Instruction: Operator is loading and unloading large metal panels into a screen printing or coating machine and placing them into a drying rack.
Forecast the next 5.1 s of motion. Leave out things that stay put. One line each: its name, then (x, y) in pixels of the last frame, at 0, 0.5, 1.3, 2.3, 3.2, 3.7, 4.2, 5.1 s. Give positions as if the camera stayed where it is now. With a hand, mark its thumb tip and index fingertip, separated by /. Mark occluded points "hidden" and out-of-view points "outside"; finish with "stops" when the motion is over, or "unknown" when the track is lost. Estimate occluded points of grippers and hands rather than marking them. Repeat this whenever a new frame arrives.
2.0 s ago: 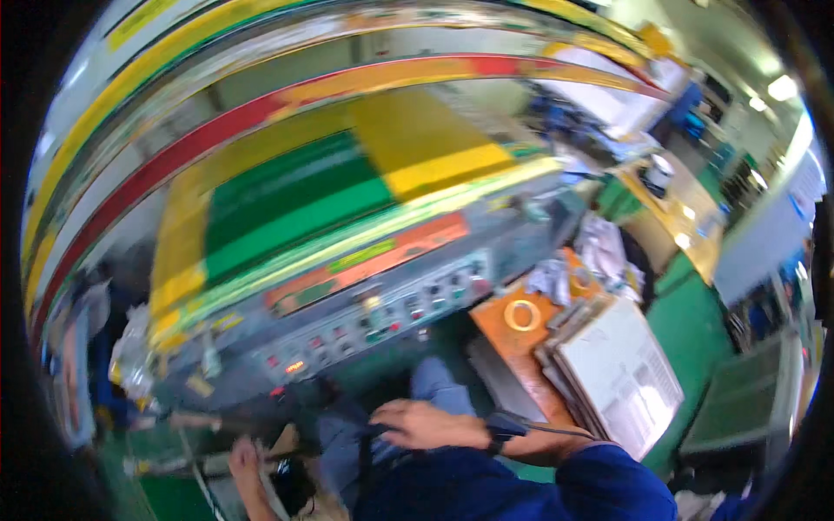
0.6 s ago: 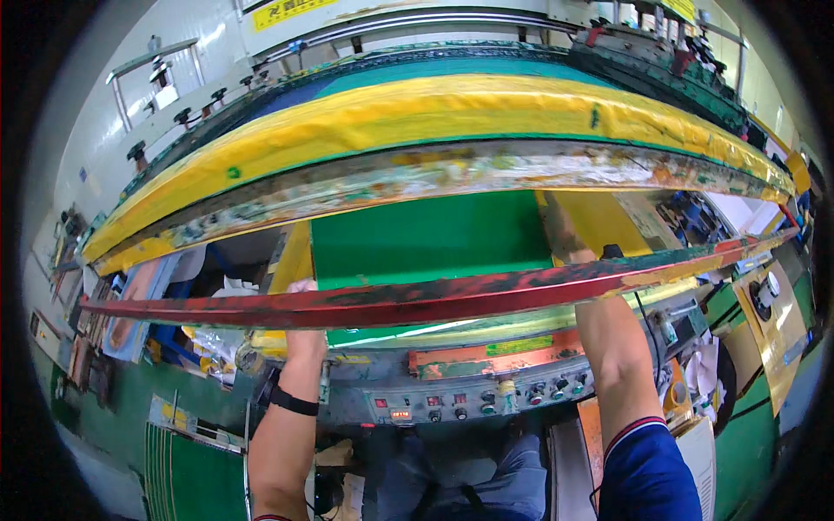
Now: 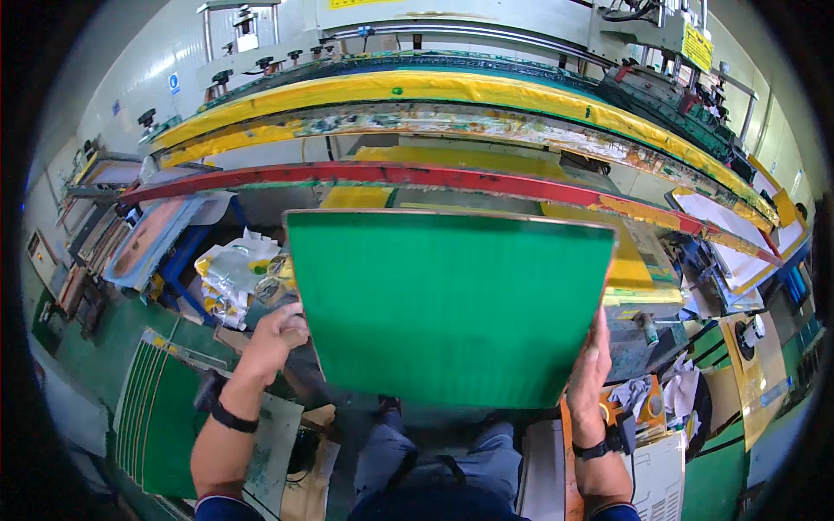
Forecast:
green coated panel: (446, 307) (411, 340) (142, 410) (133, 416) (135, 417) (156, 435) (172, 439) hidden
left hand: (308, 337)/(315, 312) (242, 323)/(268, 301) (167, 517)/(146, 496) (152, 505)/(143, 494) (158, 516)/(145, 503) outside/(152, 504) (268, 482)/(265, 467) (580, 439)/(587, 435)
right hand: (594, 345)/(601, 305) (600, 357)/(581, 327) (240, 319)/(213, 285) (167, 339)/(156, 325) (158, 346)/(145, 334) (182, 355)/(178, 341) (330, 399)/(317, 389) outside

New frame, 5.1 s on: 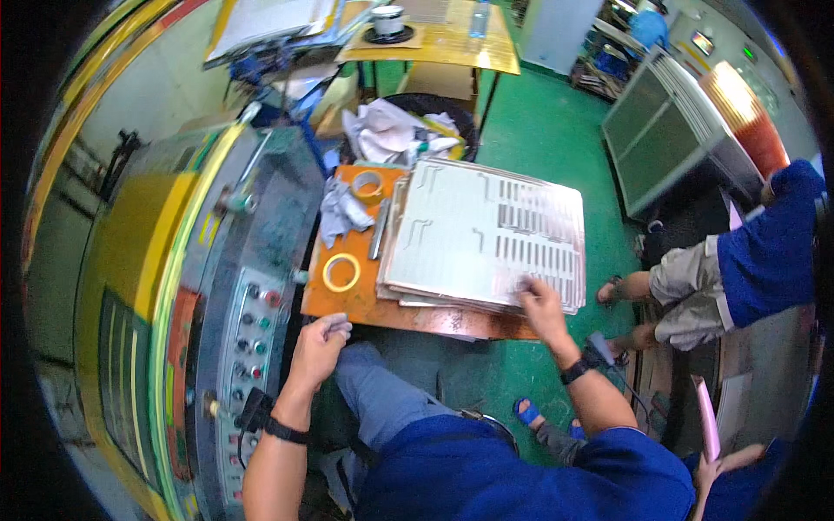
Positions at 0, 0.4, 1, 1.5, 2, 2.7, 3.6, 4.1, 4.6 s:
slotted metal panel: (485, 237) (494, 241) (494, 233) (490, 231) (479, 285) (241, 300) (144, 399) (151, 371) (98, 373)
left hand: (340, 335)/(342, 318) (387, 289)/(381, 286) (407, 285)/(391, 264) (389, 256)/(384, 246) (392, 323)/(392, 325) (199, 411)/(199, 394) (170, 510)/(173, 498) (161, 490)/(160, 476) (105, 476)/(105, 453)
right hand: (521, 299)/(520, 284) (573, 307)/(574, 303) (570, 305)/(570, 308) (568, 311)/(567, 312) (584, 308)/(583, 316) (398, 213)/(390, 204) (154, 305)/(167, 305) (172, 270)/(180, 273) (154, 255)/(149, 248)

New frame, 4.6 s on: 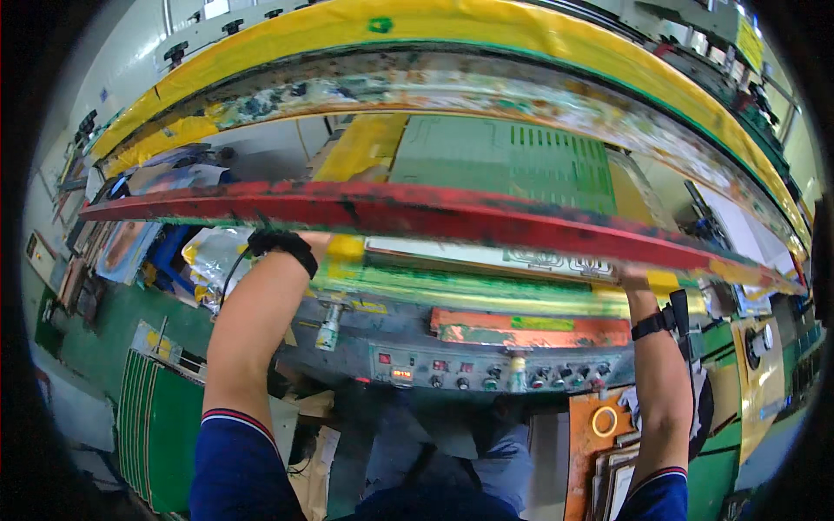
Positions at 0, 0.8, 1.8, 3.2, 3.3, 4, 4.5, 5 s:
slotted metal panel: (498, 182) (474, 214) (472, 214) (477, 198) (477, 198) (477, 198) hidden hidden
left hand: (367, 162)/(388, 166) (374, 235)/(381, 197) (368, 235)/(374, 196) (354, 267)/(350, 249) (355, 269)/(353, 250) (163, 19)/(177, 31) (266, 216)/(271, 231) (275, 252)/(287, 268)
right hand: (611, 252)/(614, 243) (590, 229)/(583, 239) (581, 230)/(576, 236) (591, 266)/(595, 253) (596, 279)/(599, 263) (751, 212)/(758, 189) (615, 337)/(619, 317) (594, 357)/(597, 334)

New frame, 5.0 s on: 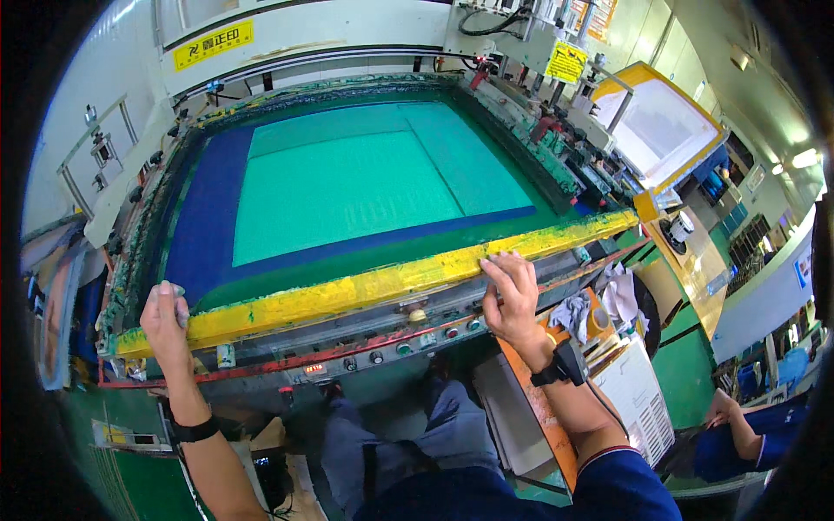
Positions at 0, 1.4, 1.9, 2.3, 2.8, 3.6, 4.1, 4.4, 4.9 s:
left hand: (160, 283)/(174, 295) (147, 297)/(166, 302) stops

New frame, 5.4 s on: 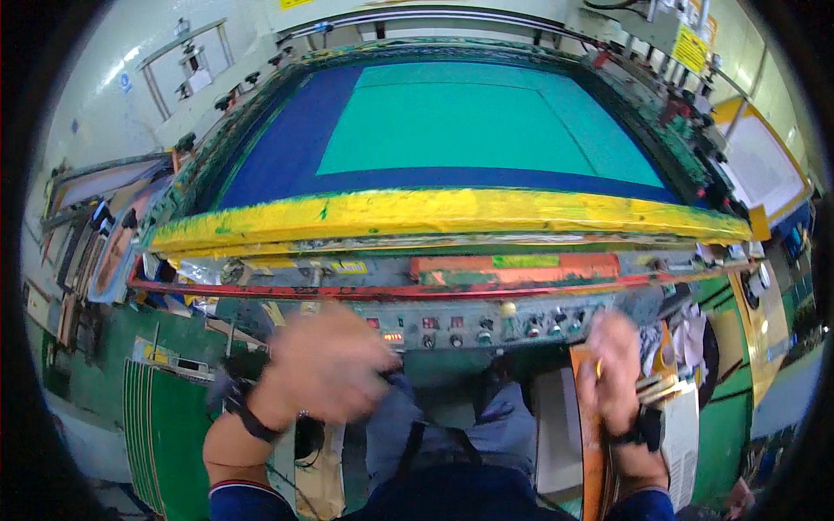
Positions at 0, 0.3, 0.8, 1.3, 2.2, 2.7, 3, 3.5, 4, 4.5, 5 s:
slotted metal panel: hidden (429, 166) (447, 197) (424, 163) (393, 310) (442, 178) (426, 133) (431, 157) stops
left hand: (356, 366)/(353, 345) (302, 210)/(303, 211) (323, 200)/(325, 189) (278, 200)/(282, 193) (174, 314)/(196, 283) (285, 173)/(293, 158) (310, 164)/(318, 155) (347, 182)/(347, 149) (347, 184)/(347, 154) (339, 231)/(333, 222) (344, 238)/(334, 224)
right hand: (585, 353)/(590, 331) (571, 365)/(569, 347) (600, 323)/(601, 303) (572, 118)/(549, 112) (650, 319)/(634, 268) (599, 166)/(585, 175) (553, 172)/(558, 166) (545, 201)/(551, 180) (550, 209)/(557, 189) (541, 208)/(547, 190) (536, 207)/(542, 190)

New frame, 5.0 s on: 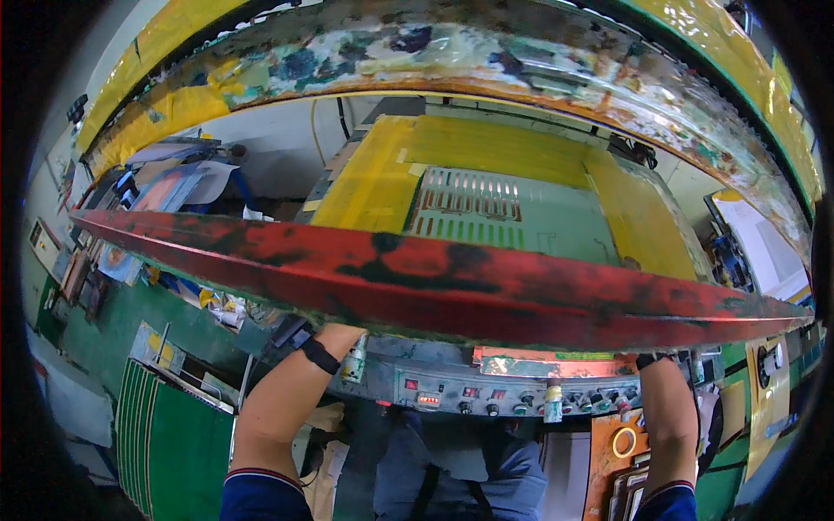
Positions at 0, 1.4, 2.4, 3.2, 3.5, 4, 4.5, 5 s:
slotted metal panel: (511, 224) (537, 285) hidden hidden hidden hidden hidden hidden
slotted metal panel: hidden outside (614, 485) (463, 458) (474, 456) stops
left hand: (407, 287)/(398, 269) (468, 469)/(475, 459) (570, 480)/(575, 470) (321, 457)/(323, 441) (341, 456)/(346, 445) (349, 461)/(354, 449) stops
right hand: (602, 287)/(610, 268) (626, 506)/(634, 493) outside (565, 501)/(561, 477) (565, 496)/(563, 481) (563, 490)/(561, 474) (556, 489)/(553, 476) (561, 490)/(560, 474)

